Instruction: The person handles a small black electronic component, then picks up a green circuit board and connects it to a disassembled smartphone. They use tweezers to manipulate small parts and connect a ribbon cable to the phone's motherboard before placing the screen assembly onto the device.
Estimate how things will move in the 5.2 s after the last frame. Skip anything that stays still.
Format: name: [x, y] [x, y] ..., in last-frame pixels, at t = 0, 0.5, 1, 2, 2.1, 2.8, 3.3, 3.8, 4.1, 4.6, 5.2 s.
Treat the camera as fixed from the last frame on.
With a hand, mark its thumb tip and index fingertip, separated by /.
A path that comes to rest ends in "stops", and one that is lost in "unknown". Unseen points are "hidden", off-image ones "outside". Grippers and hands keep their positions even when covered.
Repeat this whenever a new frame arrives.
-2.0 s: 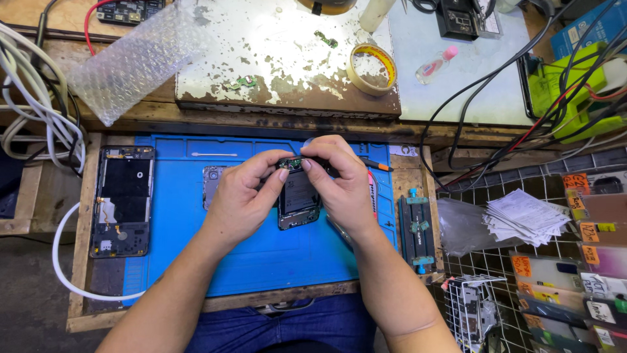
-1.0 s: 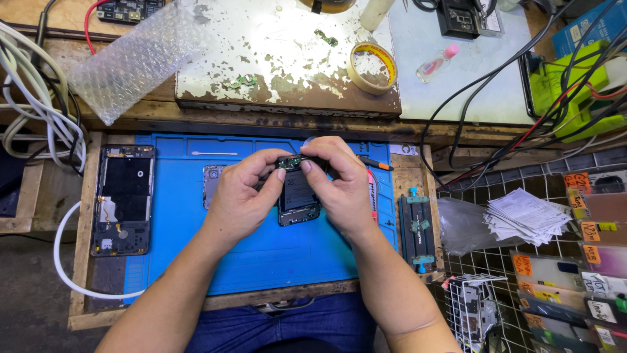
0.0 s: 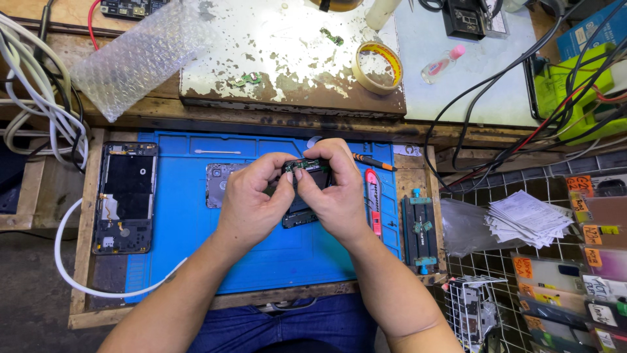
left hand: [292, 174]/[298, 164] [293, 172]/[296, 160] [291, 167]/[294, 157] [292, 172]/[297, 165] [293, 174]/[298, 167] [296, 174]/[300, 168] [290, 168]/[297, 157] [294, 167]/[301, 161] [292, 169]/[300, 158] [289, 161]/[294, 161] [290, 162]/[295, 160]
right hand: [298, 173]/[308, 156] [298, 172]/[308, 155] [302, 167]/[304, 151] [297, 172]/[305, 152] [297, 173]/[305, 153] [297, 171]/[305, 159] [302, 163]/[300, 149] [308, 157]/[303, 150] [309, 156]/[304, 150] [305, 159]/[300, 153] [311, 159]/[305, 148]

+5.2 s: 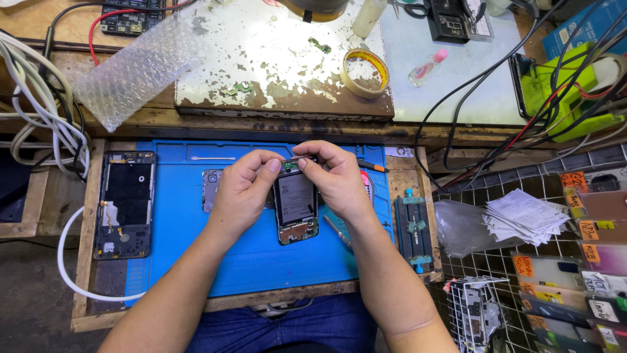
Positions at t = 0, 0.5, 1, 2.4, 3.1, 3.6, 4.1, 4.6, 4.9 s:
disassembled smartphone with exposed battery: [295, 200] [294, 200] [293, 201] [266, 191] [256, 270] [256, 278] stops
small metal bracket: hidden [321, 170] [321, 170] [337, 160] [333, 172] [311, 235] stops
left hand: [280, 165]/[285, 163] [278, 166]/[281, 164] [280, 166]/[283, 161] [253, 150]/[256, 143] [236, 226]/[241, 215] [238, 239]/[243, 230] [238, 241]/[244, 231] [231, 238]/[244, 233] [235, 242]/[244, 236]
right hand: [301, 162]/[295, 152] [324, 157]/[322, 143] unknown

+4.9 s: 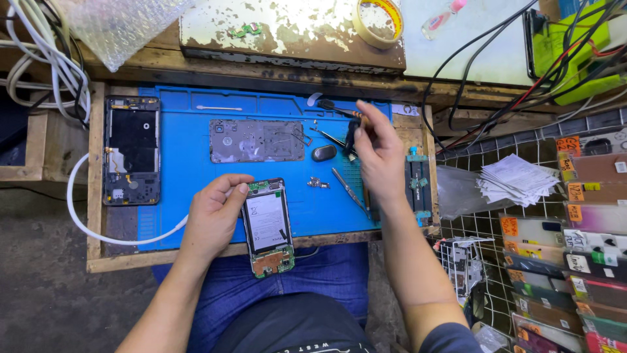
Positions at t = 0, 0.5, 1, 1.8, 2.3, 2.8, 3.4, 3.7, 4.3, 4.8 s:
small black speaker cover: [351, 137] [273, 184] [264, 188] [268, 191] [274, 196] [277, 202] [278, 204] [277, 204] [372, 133] [344, 129]
left hand: [247, 187]/[255, 182] [247, 187]/[257, 182] [241, 187]/[256, 182] [261, 205]/[265, 185] [266, 209]/[270, 186] [266, 210]/[270, 186] [262, 213]/[263, 200] [264, 212]/[264, 200] [262, 205]/[259, 193] [256, 199]/[249, 185]
right hand: [355, 135]/[354, 111] [288, 189]/[290, 174] [279, 193]/[280, 180] [288, 196]/[286, 185] [293, 200]/[293, 188] [301, 207]/[300, 202] [300, 211]/[300, 207] [298, 212]/[298, 207] [376, 142]/[378, 136] [414, 168]/[415, 159]

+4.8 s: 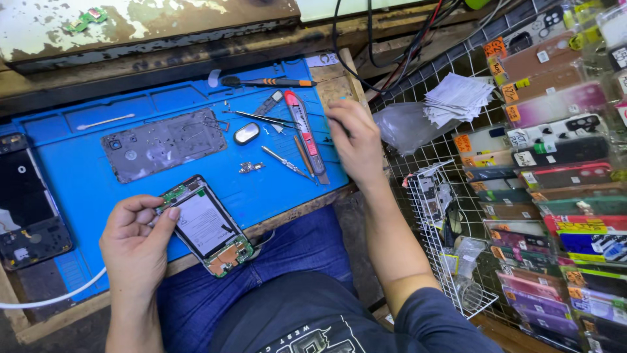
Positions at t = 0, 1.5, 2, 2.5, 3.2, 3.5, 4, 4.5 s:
disassembled smartphone with exposed battery: [206, 225] [177, 257] [164, 260] [148, 271] [155, 267] [162, 262] [166, 241] [184, 229]
black phone midframe: [25, 201] [25, 201] [25, 201] [25, 201] [29, 201] [51, 161] [260, 135] [298, 134]
left hand: [174, 211]/[159, 200] [163, 218]/[157, 213] [156, 225]/[149, 216] [141, 229]/[131, 223] [148, 224]/[132, 221] [148, 225]/[136, 221] [145, 223]/[135, 213] [158, 231]/[129, 221]
right hand: [330, 122]/[328, 113] [234, 205]/[231, 194] [233, 203]/[230, 194] [7, 180]/outside [0, 157]/outside [57, 117]/[38, 94] [304, 136]/[306, 125] [337, 142]/[342, 133]

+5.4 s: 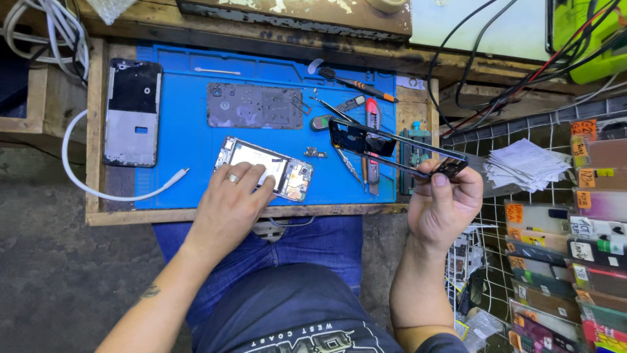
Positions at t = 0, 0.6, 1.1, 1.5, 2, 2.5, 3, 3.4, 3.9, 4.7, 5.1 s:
disassembled smartphone with exposed battery: [264, 170] [278, 170] stops
black phone midframe: [394, 150] [297, 192] [293, 194] [275, 154] [243, 141] [271, 166] [287, 164] [294, 163] stops
left hand: [271, 198]/[270, 180] [263, 204]/[275, 188] [263, 194]/[267, 171] [267, 195]/[264, 143] [236, 184]/[237, 139] [264, 202]/[269, 160] [284, 194]/[288, 161] [291, 193]/[291, 161] [295, 189]/[296, 162] stops
right hand: [439, 178]/[451, 172] [283, 252]/[280, 249] [333, 184]/[336, 160] [329, 162]/[331, 140] [303, 192]/[313, 166] [307, 188]/[312, 166] [307, 189]/[311, 169] [304, 191]/[308, 177] stops

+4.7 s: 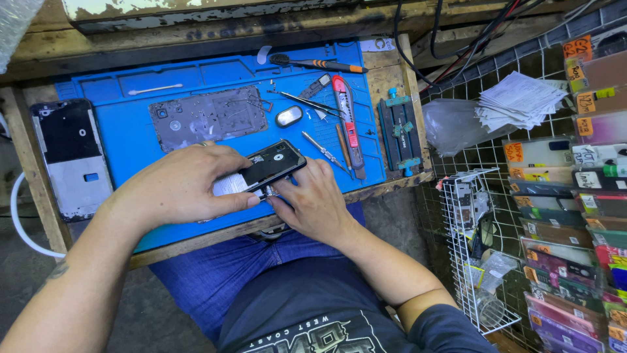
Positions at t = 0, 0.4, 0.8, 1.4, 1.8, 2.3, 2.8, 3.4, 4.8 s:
disassembled smartphone with exposed battery: [234, 185] [234, 185] [234, 185] [234, 185] [234, 185] [234, 185] [234, 185] [234, 185] [266, 172]
black phone midframe: [247, 176] [249, 178] [249, 179] [246, 182] [242, 185] [238, 186] [240, 186] [237, 187] [271, 172]
left hand: [255, 205]/[251, 171] [253, 205]/[252, 171] [252, 208]/[252, 171] [245, 218]/[248, 165] [247, 220]/[247, 168] [239, 226]/[241, 166] [241, 223]/[245, 157] [184, 227]/[157, 193] [255, 232]/[250, 203]
right hand: [271, 202]/[274, 185] [270, 203]/[269, 186] [269, 205]/[266, 186] [294, 204]/[293, 183] [273, 223]/[269, 196] [304, 202]/[300, 181] [294, 200]/[290, 174] [288, 199]/[287, 172] [268, 183]/[282, 108]

